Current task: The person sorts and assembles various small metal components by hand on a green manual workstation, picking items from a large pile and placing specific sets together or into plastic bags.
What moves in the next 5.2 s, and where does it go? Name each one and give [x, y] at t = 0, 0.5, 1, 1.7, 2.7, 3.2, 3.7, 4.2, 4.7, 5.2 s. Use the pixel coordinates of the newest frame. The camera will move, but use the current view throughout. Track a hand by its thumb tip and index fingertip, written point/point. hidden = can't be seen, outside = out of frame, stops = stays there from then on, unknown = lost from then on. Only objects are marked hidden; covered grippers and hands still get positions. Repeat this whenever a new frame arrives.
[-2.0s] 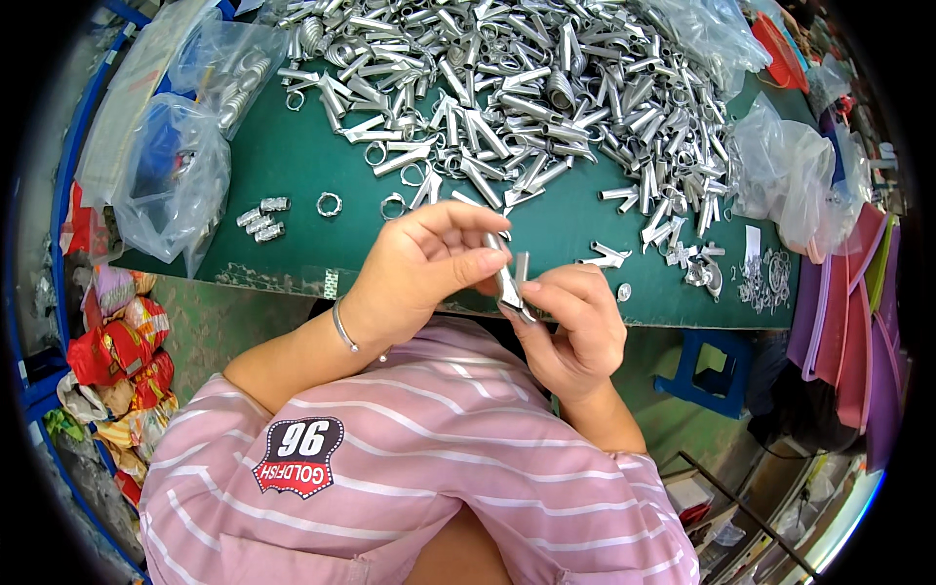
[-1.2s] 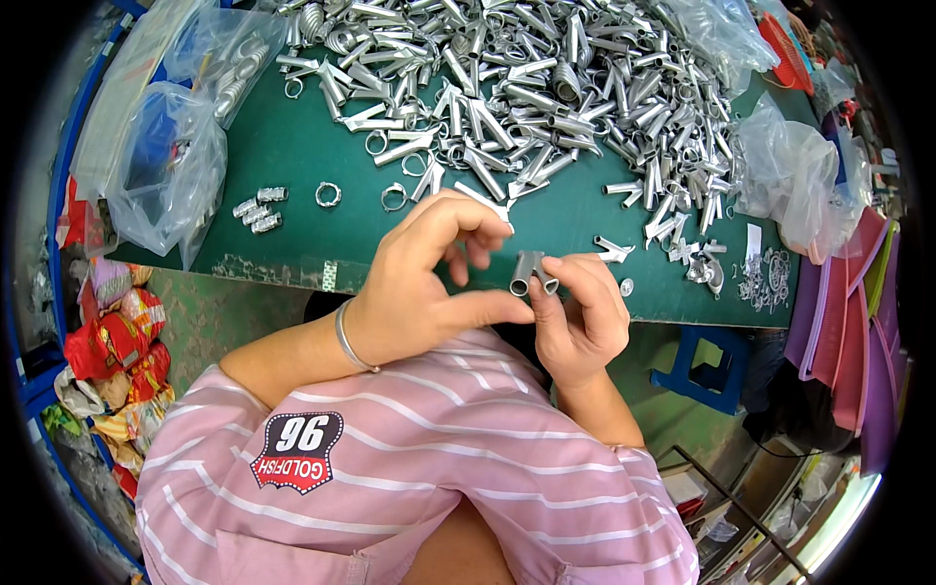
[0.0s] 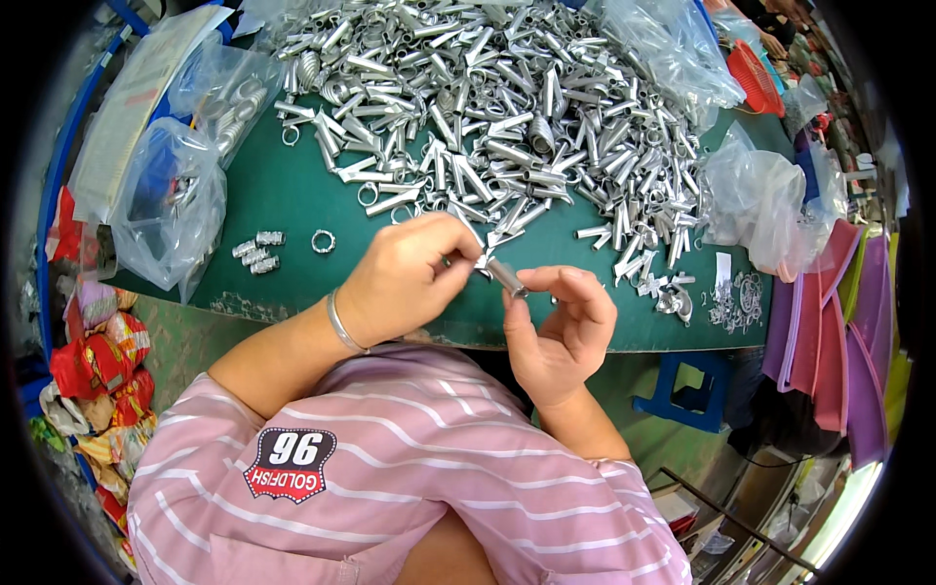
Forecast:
silver Y-shaped metal nozzle: [513, 214] [513, 214] [514, 219] [527, 223] [475, 250] [479, 274] [495, 264] [718, 26] hidden hidden
silver Y-shaped metal nozzle: [522, 222] [522, 222] [522, 222] [522, 222] [522, 222] [522, 222] [522, 222] [522, 222] [506, 237] [482, 254]
left hand: [463, 259]/[470, 250] [429, 211]/[427, 205] [454, 237]/[455, 228] [463, 250]/[473, 223] [467, 258]/[472, 237] [463, 268]/[482, 253] [467, 264]/[484, 243] [442, 224]/[447, 206] [441, 225]/[448, 207] [476, 273]/[483, 254]
right hand: [509, 295]/[556, 264] [734, 103]/[757, 90] [532, 241]/[537, 220] [534, 243]/[548, 204] [474, 296]/[507, 259] [508, 265]/[493, 252] [487, 282]/[554, 242] [726, 45]/[731, 36] [531, 247]/[516, 221] [497, 269]/[501, 246]

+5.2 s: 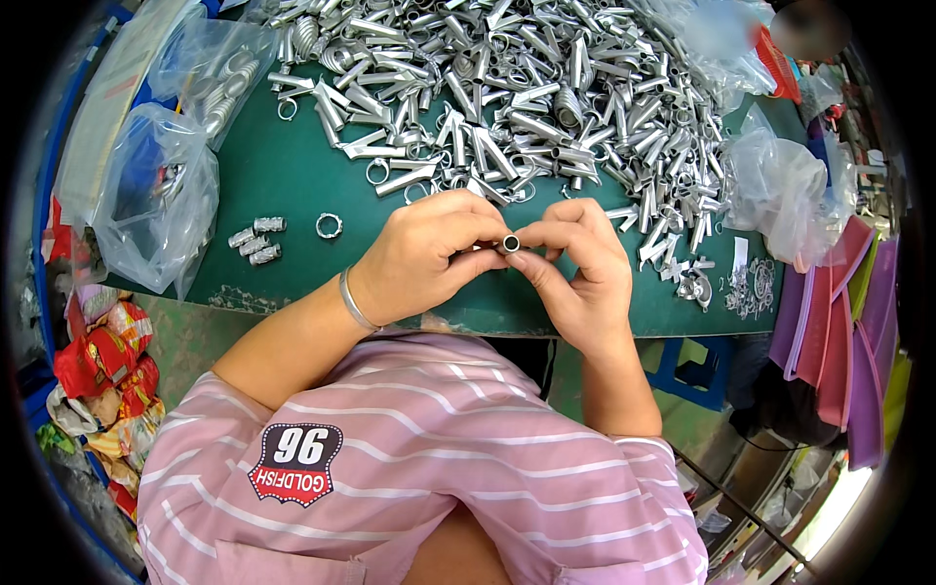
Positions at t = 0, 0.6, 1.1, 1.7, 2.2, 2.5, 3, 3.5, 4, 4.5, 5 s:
silver Y-shaped metal nozzle: [509, 243] [520, 233] [517, 230] [502, 238] [776, 35] hidden hidden hidden hidden hidden hidden
silver Y-shaped metal nozzle: [488, 244] [488, 244] [488, 244] [488, 244] [488, 244] [488, 244] [469, 274] [514, 255] [521, 184] hidden hidden
silver Y-shaped metal nozzle: [486, 200] [486, 200] [486, 200] [486, 200] [486, 200] [486, 200] [486, 200] [486, 200] [486, 200] [486, 200] [476, 223]
left hand: [497, 258]/[506, 239] [501, 241]/[501, 240] [488, 242]/[494, 215] [491, 247]/[486, 215] [456, 198]/[444, 161] [432, 177]/[422, 143] [444, 185]/[443, 163] [489, 234]/[494, 208] [461, 193]/[464, 191] [421, 163]/[424, 166] [434, 170]/[432, 159]
right hand: [521, 254]/[527, 231] [523, 252]/[535, 237] [539, 247]/[547, 230] [535, 244]/[539, 227] [785, 76]/[790, 80] [650, 108]/[645, 95] [486, 289]/[499, 268] [513, 270]/[524, 245] [517, 212]/[525, 193] outside [488, 241]/[500, 215]

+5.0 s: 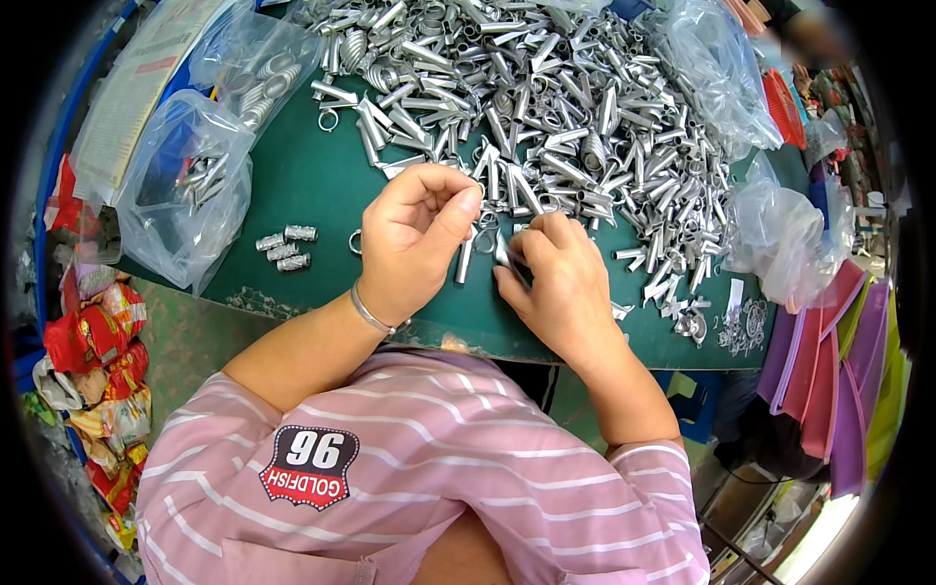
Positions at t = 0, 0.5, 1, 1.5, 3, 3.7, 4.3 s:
silver Y-shaped metal nozzle: [506, 254] [560, 277] [561, 274] [535, 271] [555, 252] [554, 255] [542, 245]
left hand: [476, 203]/[475, 191] [517, 283]/[534, 248] [518, 248]/[514, 237] [515, 229]/[514, 273] [510, 243]/[518, 228] [504, 251]/[508, 236] [504, 248]/[504, 219]
right hand: [510, 271]/[524, 247] [540, 277]/[557, 249] [529, 277]/[557, 259] [539, 282]/[551, 261] [563, 273]/[610, 245] [556, 275]/[578, 248] [579, 251]/[562, 242]

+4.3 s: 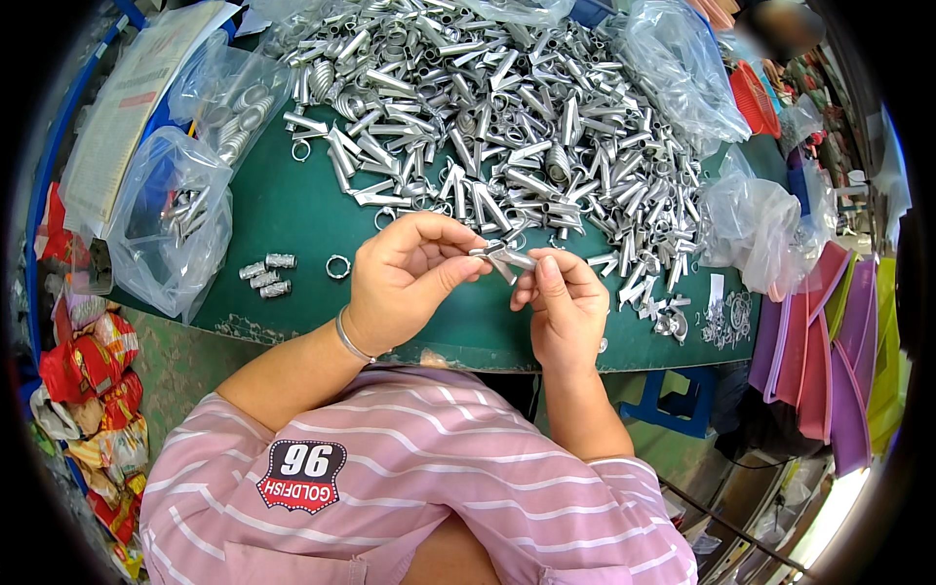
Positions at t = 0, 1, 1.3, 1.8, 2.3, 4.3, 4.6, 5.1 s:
silver Y-shaped metal nozzle: [490, 206] [490, 206] [484, 221] [504, 270] [487, 264] hidden hidden hidden
silver Y-shaped metal nozzle: hidden hidden hidden hidden hidden [545, 220] [535, 226] [523, 281]
left hand: [471, 264]/[468, 237] [437, 226]/[433, 207] [446, 234]/[447, 216] [478, 265]/[486, 247] [483, 268]/[487, 259] [470, 258]/[476, 245] [476, 266]/[483, 239] [488, 270]/[485, 267]
right hand: [545, 261]/[529, 253] [561, 195]/[566, 177] [502, 232]/[509, 219] [499, 282]/[510, 259] [517, 289]/[518, 265] [561, 232]/[563, 215] [546, 251]/[557, 234] [524, 302]/[545, 279]

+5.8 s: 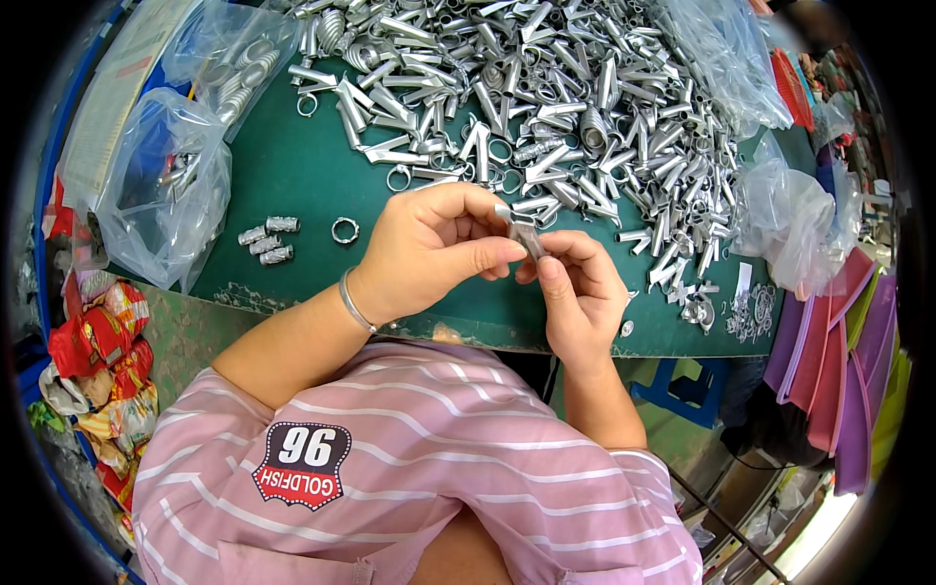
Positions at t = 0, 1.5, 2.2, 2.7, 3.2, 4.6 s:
silver Y-shaped metal nozzle: [522, 234] [781, 97] hidden hidden hidden hidden
silver Y-shaped metal nozzle: [538, 206] [538, 206] [547, 185] [526, 239] [536, 260] hidden
left hand: [508, 255]/[508, 219] [493, 239]/[493, 218] [484, 212]/[486, 197] [509, 248]/[518, 226] [518, 282]/[497, 259] [479, 214]/[477, 181]
right hand: [536, 266]/[539, 244] [783, 126]/[821, 134] [555, 190]/[570, 178] [531, 268]/[538, 259] [539, 280]/[560, 285] [726, 108]/[731, 96]

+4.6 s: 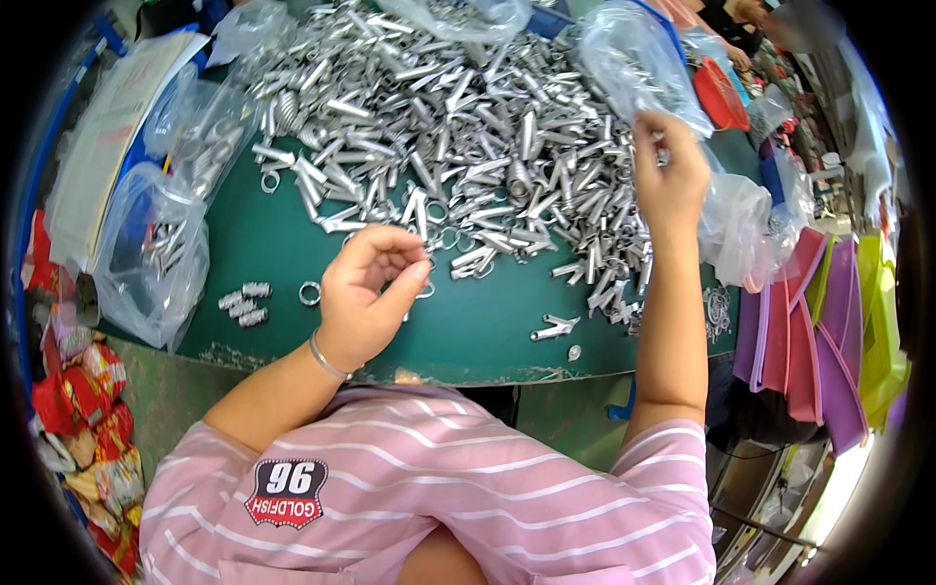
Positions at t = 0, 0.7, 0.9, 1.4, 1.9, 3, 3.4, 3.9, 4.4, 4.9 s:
silver Y-shaped metal nozzle: [496, 241] [456, 293] [459, 291] [474, 289] [464, 295] [474, 298] [690, 104] hidden hidden hidden
silver Y-shaped metal nozzle: hidden hidden hidden hidden hidden [538, 240] [538, 240] [474, 271] [490, 295] [456, 290]
left hand: [421, 270]/[416, 242] [441, 297]/[457, 272] [449, 295]/[456, 274] [444, 292]/[450, 269] [445, 277]/[455, 295] [441, 291]/[452, 282] [431, 273]/[438, 265] [424, 266]/[431, 254] [439, 278]/[450, 273] [449, 300]/[449, 263]
right hand: [638, 137]/[642, 124] [467, 309]/[471, 284] [467, 308]/[473, 280] [464, 310]/[477, 279] [473, 316]/[478, 300] [485, 307]/[505, 295] [706, 116]/[715, 108] [492, 279]/[482, 258] [488, 310]/[500, 284] [490, 298]/[487, 281]

